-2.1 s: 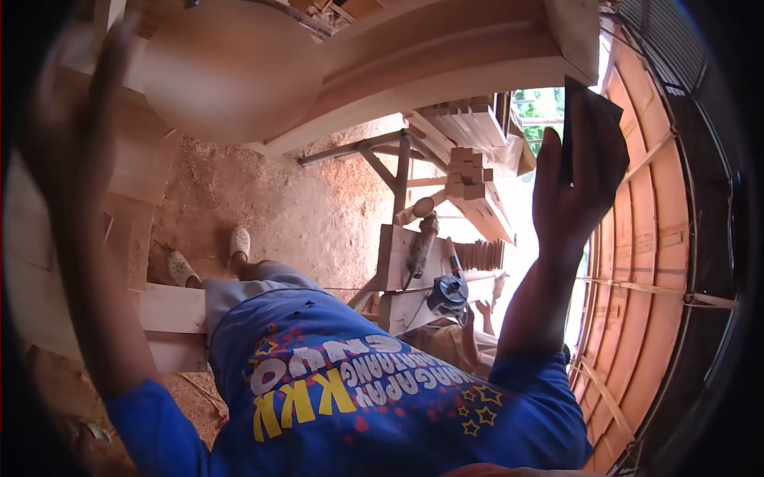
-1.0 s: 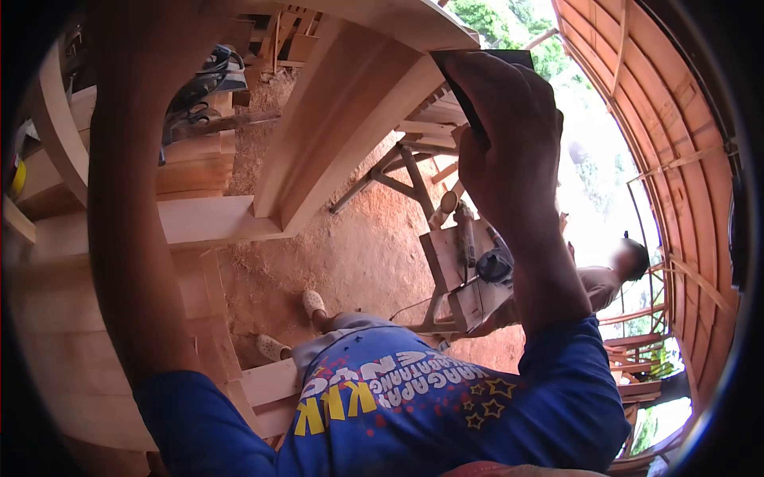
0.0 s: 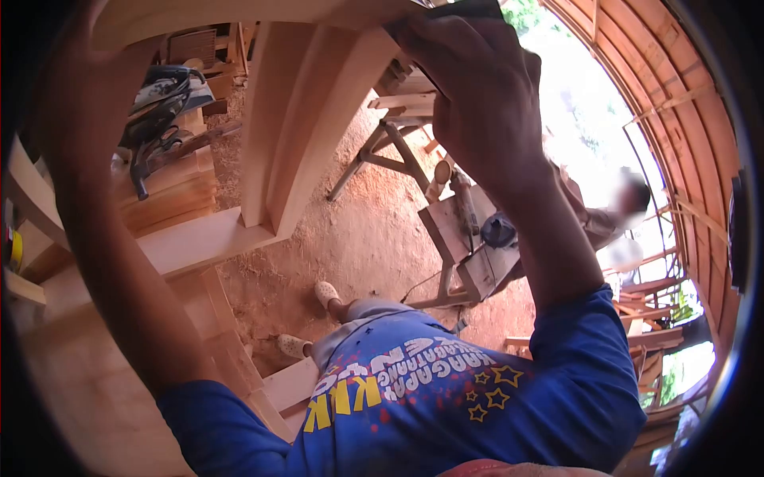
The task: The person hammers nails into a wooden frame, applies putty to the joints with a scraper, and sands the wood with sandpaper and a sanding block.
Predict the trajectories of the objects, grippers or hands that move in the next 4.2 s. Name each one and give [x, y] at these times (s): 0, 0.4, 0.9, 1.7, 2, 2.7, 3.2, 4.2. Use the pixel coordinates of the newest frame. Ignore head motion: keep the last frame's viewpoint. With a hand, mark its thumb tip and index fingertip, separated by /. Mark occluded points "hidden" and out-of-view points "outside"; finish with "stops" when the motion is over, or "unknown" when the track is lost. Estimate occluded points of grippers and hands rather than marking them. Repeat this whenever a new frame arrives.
dark flat metal scraper blade: [444, 36] [448, 22] [483, 65] [438, 29] [434, 47] [422, 41] [427, 76] [383, 116]
left hand: [155, 29]/outside [130, 24]/outside [125, 27]/outside [136, 16]/outside [149, 13]/outside [127, 29]/outside [144, 23]/outside [153, 22]/outside
right hand: [448, 71]/[401, 40] [454, 63]/[414, 28] [471, 90]/[435, 50] [435, 71]/[401, 35] [448, 83]/[402, 42] [441, 84]/[390, 37] [452, 98]/[403, 53] [406, 125]/[374, 96]

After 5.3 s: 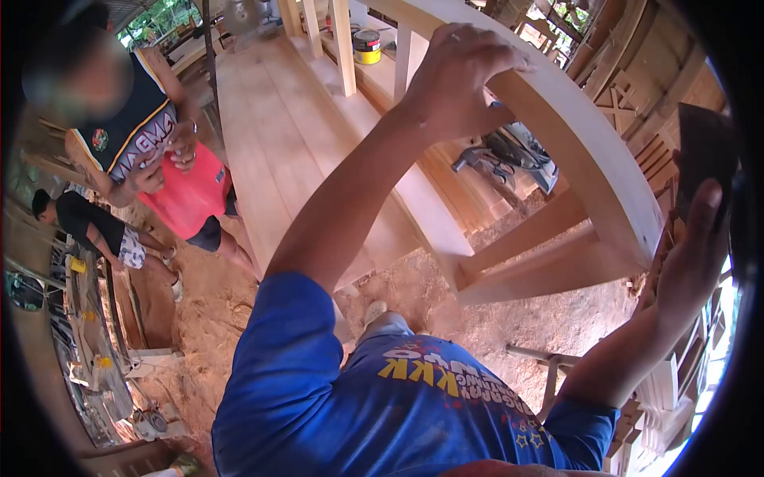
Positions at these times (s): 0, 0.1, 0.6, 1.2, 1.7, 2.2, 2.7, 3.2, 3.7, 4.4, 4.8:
dark flat metal scraper blade: [704, 155] [684, 138] [661, 156] [659, 188] [644, 130] hidden hidden hidden hidden hidden [327, 260]
left hand: [513, 105]/[525, 66] [485, 99]/[491, 53] [398, 33]/[417, 33] [407, 29]/[427, 40] [410, 30]/[430, 46] [407, 27]/[430, 43] [403, 51]/[425, 69] [372, 56]/[400, 72] [362, 68]/[382, 75] [301, 277]/[297, 271] [295, 275]/[279, 242]
right hand: [713, 178]/[708, 148] [690, 152]/[695, 139] [646, 125]/[665, 126] [671, 205]/[694, 191] [632, 150]/[637, 116] [683, 166]/[694, 140] [683, 178]/[697, 163] [686, 232]/[703, 223] [682, 289]/[701, 277] [667, 412]/[705, 331] [345, 271]/[322, 257]

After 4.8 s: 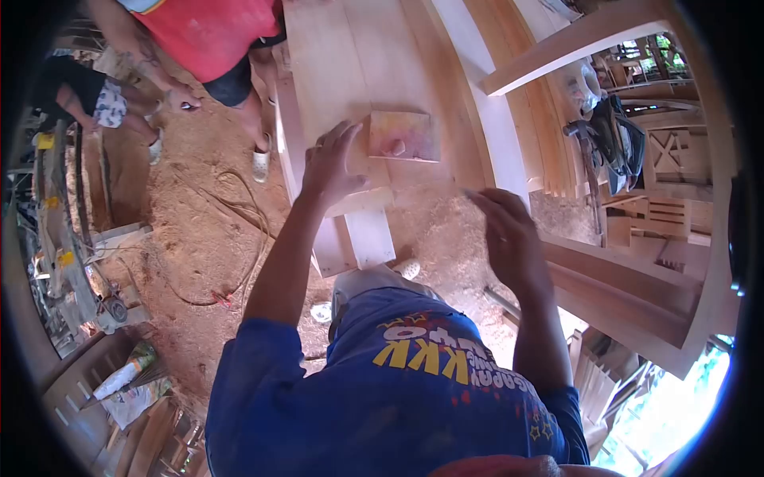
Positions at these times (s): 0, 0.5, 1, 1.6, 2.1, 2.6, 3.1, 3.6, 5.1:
dark flat metal scraper blade: [475, 198] [404, 150] [404, 150] [416, 205] [531, 264] [541, 284] [610, 325] [666, 349] [663, 364]
left hand: [363, 176]/[354, 125] [366, 160]/[371, 105] [366, 158]/[371, 107] [365, 162]/[374, 110] [457, 291]/[482, 224] [544, 291]/[562, 275] [589, 327]/[632, 302] [647, 344]/[665, 332] [645, 337]/[651, 335]
right hand: [493, 222]/[475, 194] [424, 171]/[403, 153] [424, 160]/[401, 154] [428, 218]/[411, 200] [547, 279]/[547, 247] [560, 296]/[555, 284] [609, 360]/[617, 351] [630, 365]/[652, 347] [620, 355]/[641, 347]

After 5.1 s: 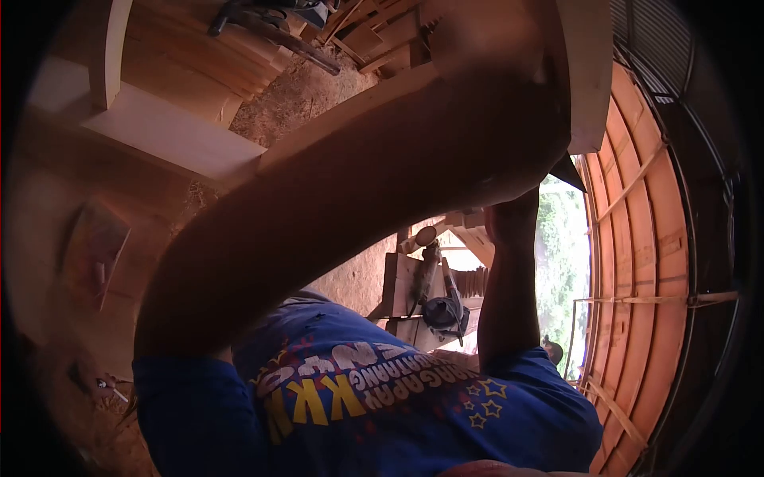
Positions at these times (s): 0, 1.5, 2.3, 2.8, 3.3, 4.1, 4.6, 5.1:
dark flat metal scraper blade: [566, 171] [483, 121] [525, 119] [542, 134] [496, 112] [557, 120] [581, 132] [577, 168]
left hand: [506, 157]/[513, 148] [543, 105]/[532, 94] [539, 105]/[529, 90] [523, 105]/[516, 86] [540, 102]/[532, 85] [525, 152]/[521, 123] [546, 161]/[537, 136] [534, 159]/[546, 150]
right hand: [482, 172]/[495, 139] [480, 160]/[499, 126] [471, 158]/[504, 123] [469, 161]/[503, 120] [474, 157]/[501, 123] [468, 160]/[505, 120] [468, 158]/[507, 119] [467, 160]/[500, 121]

